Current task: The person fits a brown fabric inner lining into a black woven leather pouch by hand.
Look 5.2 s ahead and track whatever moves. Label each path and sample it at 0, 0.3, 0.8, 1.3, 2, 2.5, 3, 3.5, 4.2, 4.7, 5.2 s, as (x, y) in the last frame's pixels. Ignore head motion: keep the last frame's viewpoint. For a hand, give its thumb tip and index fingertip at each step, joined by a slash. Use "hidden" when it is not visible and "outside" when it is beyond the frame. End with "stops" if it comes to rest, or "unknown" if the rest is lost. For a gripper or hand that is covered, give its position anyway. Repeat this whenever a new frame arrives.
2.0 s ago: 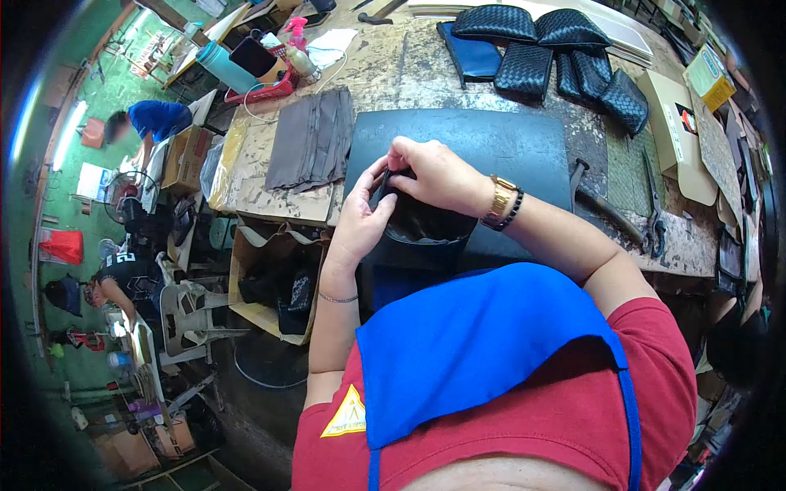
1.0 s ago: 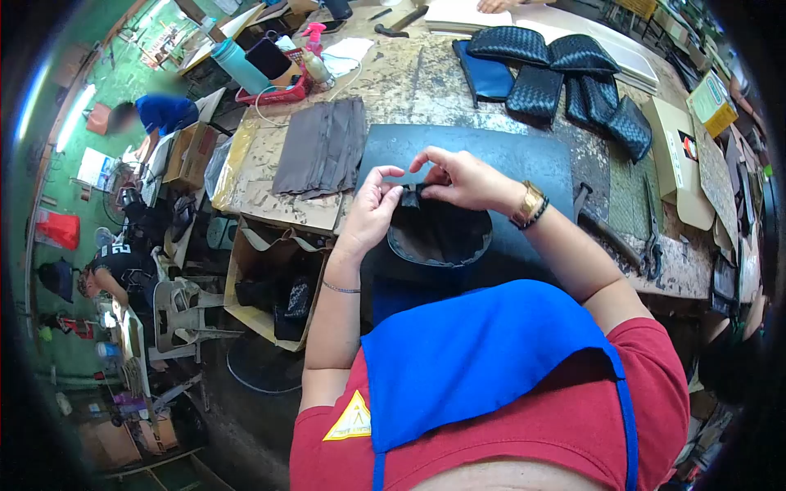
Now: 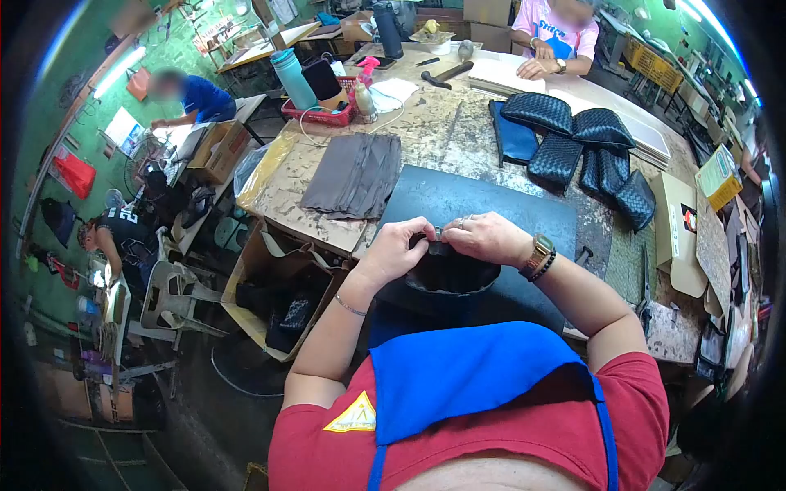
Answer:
black woven leather pouch: (451, 273) (453, 271) (447, 266) (448, 264) (451, 250) (479, 267) stops
brown fabric lining: hidden hidden hidden hidden hidden hidden hidden (369, 171) (341, 161) (314, 296) (440, 238)
brown fabric lining: (329, 173) (329, 173) (329, 173) (329, 173) (329, 173) (329, 173) (327, 180) (343, 180) (274, 187) (317, 196) (315, 191)
left hand: (428, 243)/(430, 237) (431, 244)/(429, 240) (425, 231)/(418, 211) (429, 229)/(427, 210) (438, 212)/(434, 211) (343, 173)/(342, 168) (348, 148)/(354, 133) (337, 144)/(340, 139) (231, 162)/(237, 158) (344, 165)/(342, 158) (449, 271)/(425, 238)
right hand: (454, 246)/(449, 239) (457, 247)/(451, 241) (442, 235)/(447, 212) (444, 227)/(445, 216) (458, 202)/(458, 194) (394, 170)/(392, 157) (372, 145)/(379, 139) (357, 146)/(365, 141) (362, 135)/(370, 134) (327, 279)/(321, 269) (451, 213)/(464, 208)

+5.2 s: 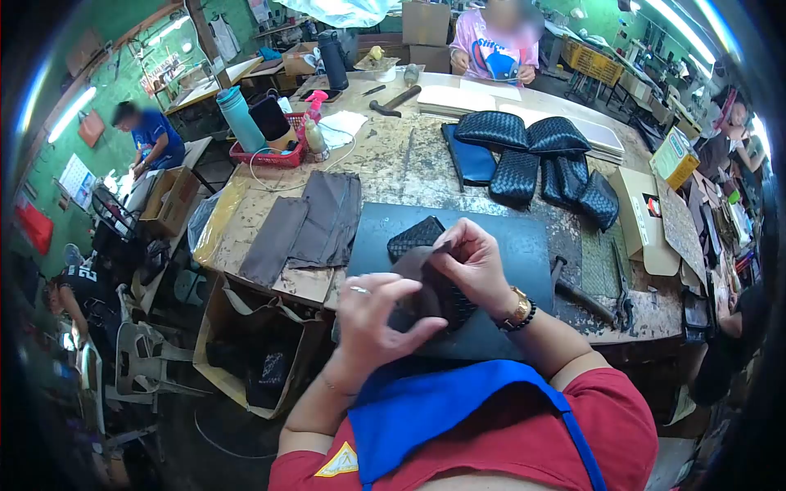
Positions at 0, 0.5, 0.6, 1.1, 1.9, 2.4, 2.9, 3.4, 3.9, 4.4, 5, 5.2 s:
black woven leather pouch: (424, 245) (424, 245) (424, 245) (424, 245) (424, 245) (424, 245) (424, 245) (424, 245) (424, 245) (440, 270) (427, 305) (435, 313)
brown fabric lining: (424, 282) (432, 272) (431, 278) (437, 268) (444, 284) (441, 263) (436, 242) (438, 214) (512, 197) (532, 166) (406, 284) (414, 290)
left hand: (442, 316)/(412, 287) (439, 276)/(432, 273) (442, 272)/(431, 275) (447, 271)/(437, 272) (432, 275)/(427, 261) (427, 263)/(428, 227) (416, 259)/(401, 247) (397, 270)/(422, 258) (476, 274)/(504, 254) (407, 240)/(397, 205) (379, 281)/(362, 235) (400, 278)/(402, 266)
right hand: (432, 254)/(444, 247) (469, 251)/(475, 218) (460, 266)/(467, 240) (459, 259)/(461, 253) (450, 271)/(443, 262) (447, 251)/(439, 217) (465, 226)/(453, 185) (486, 197)/(472, 172) (540, 183)/(534, 160) (539, 166)/(541, 130) (435, 291)/(422, 276) (419, 297)/(420, 279)

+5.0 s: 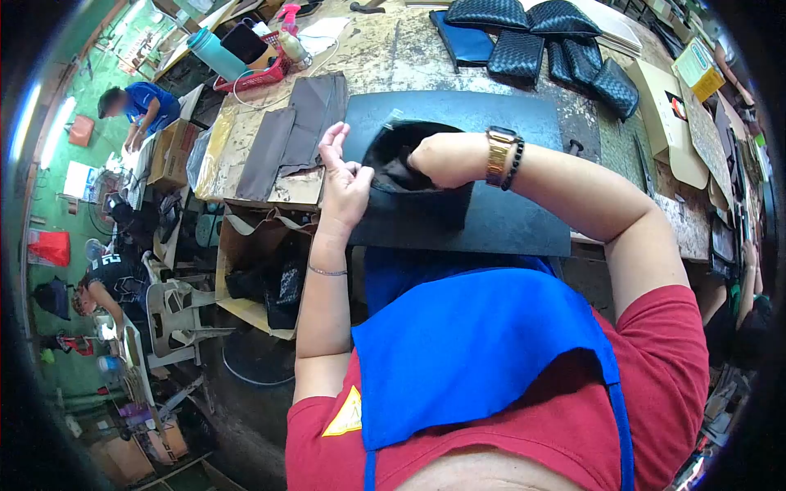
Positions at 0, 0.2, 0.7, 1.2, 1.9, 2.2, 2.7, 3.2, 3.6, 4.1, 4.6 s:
black woven leather pouch: (420, 190) (427, 197) (430, 197) (435, 184) (440, 183) (436, 185) (438, 187) (436, 190) (441, 174) stops
brown fabric lining: (395, 169) (399, 173) (417, 178) (429, 166) (433, 177) (429, 179) (429, 181) (429, 186) (434, 172) stops
left hand: (364, 169)/(338, 123) (381, 161)/(380, 146) (396, 153)/(394, 146) (415, 157)/(397, 128) (401, 158)/(397, 158) (397, 155)/(391, 156) (394, 156)/(389, 155) (398, 154)/(386, 152) (485, 446)/(537, 405) (484, 474)/(553, 420) outside/(583, 437)
right hand: (428, 174)/(413, 160) (405, 180)/(408, 161) (415, 161)/(425, 153) (426, 142)/(417, 133) (425, 139)/(435, 134) (416, 141)/(424, 135) (419, 141)/(430, 135) (421, 145)/(408, 127) (435, 132)/(430, 113) stops

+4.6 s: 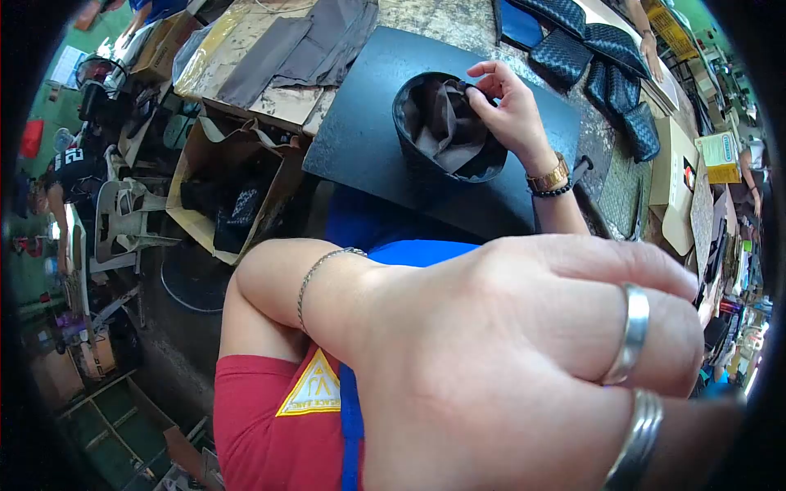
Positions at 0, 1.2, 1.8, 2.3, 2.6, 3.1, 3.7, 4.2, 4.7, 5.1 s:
black woven leather pouch: (447, 133) (460, 117) (440, 145) (439, 149) (440, 149) (443, 150) (436, 147) stops
brown fabric lining: (447, 126) (456, 106) (437, 125) (433, 125) (439, 119) (444, 123) (436, 126) stops
left hand: outside/(612, 479) (397, 103)/(409, 71) (422, 94)/(417, 83) (419, 121)/(418, 77) (426, 115)/(419, 76) (425, 98)/(420, 95) (423, 94)/(418, 93) (420, 104)/(413, 104) (412, 92)/(403, 94) (430, 81)/(426, 75)
right hand: (471, 92)/(471, 75) (482, 86)/(485, 62) (456, 82)/(452, 68) (448, 96)/(460, 89) (462, 98)/(459, 90) (456, 97)/(463, 95) (455, 94)/(463, 96) (454, 102)/(466, 105) (451, 93)/(464, 96) (460, 91)/(469, 93)

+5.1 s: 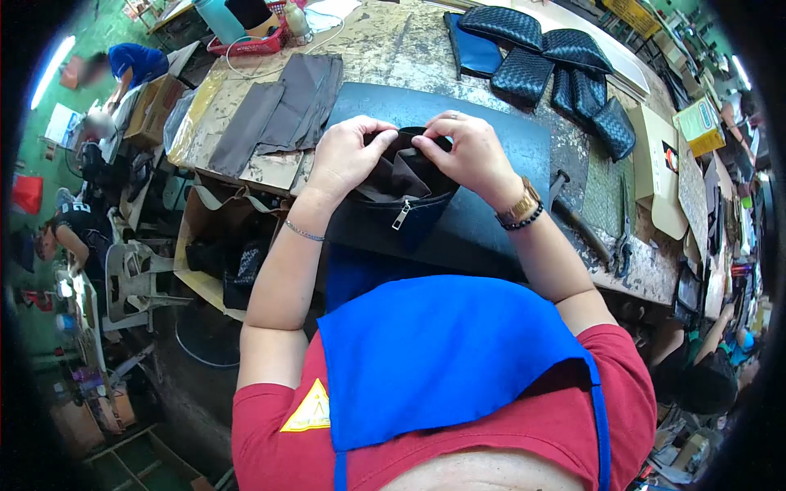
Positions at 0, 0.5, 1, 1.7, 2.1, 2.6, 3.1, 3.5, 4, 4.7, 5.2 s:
black woven leather pouch: (408, 193) (412, 189) (399, 179) (395, 182) (383, 179) (363, 167) (366, 169) (370, 175) (383, 178) (389, 182) (391, 183)
brown fabric lining: (402, 174) (406, 170) (400, 176) (395, 178) (383, 173) (362, 160) (364, 164) (369, 170) (381, 175) (388, 178) (390, 179)
left hand: (393, 136)/(390, 130) (395, 136)/(394, 134) (387, 140)/(380, 124) (383, 137)/(376, 139) (353, 134)/(364, 126) (361, 138)/(356, 134) (362, 144)/(353, 142) (371, 146)/(363, 144) (369, 147)/(367, 144) (381, 144)/(378, 139) (374, 143)/(369, 144)
right hand: (419, 141)/(430, 141) (426, 134)/(435, 130) (427, 141)/(430, 138) (410, 131)/(409, 124) (409, 130)/(416, 131) (416, 133)/(419, 136) (410, 136)/(412, 134) (412, 144)/(415, 142) (424, 153)/(428, 154) (413, 150)/(416, 145) (416, 145)/(417, 140)

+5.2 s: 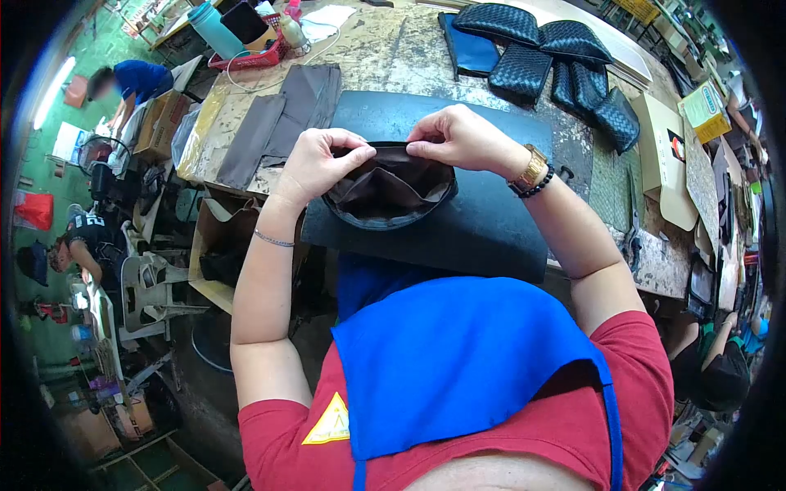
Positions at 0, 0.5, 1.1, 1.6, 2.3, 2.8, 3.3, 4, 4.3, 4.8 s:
black woven leather pouch: (389, 190) (401, 191) (401, 191) (409, 194) (408, 195) (402, 130) (409, 158) (400, 171) (403, 175) (408, 187)
brown fabric lining: (388, 187) (398, 187) (398, 188) (407, 191) (405, 192) (403, 126) (406, 156) (397, 175) (400, 178) (407, 188)
left hand: (370, 152)/(366, 153) (365, 161)/(362, 154) (370, 156)/(363, 156) (379, 160)/(372, 152) (367, 174)/(364, 171) (376, 158)/(344, 127) (370, 170)/(365, 131) (364, 174)/(376, 148) (367, 175)/(379, 149) (379, 167)/(385, 154)
right hand: (412, 152)/(413, 146) (412, 148)/(414, 145) (406, 150)/(409, 145) (392, 156)/(395, 147) (389, 163)/(391, 155) (441, 103)/(437, 76) (426, 145)/(437, 123) (396, 153)/(403, 150) stops

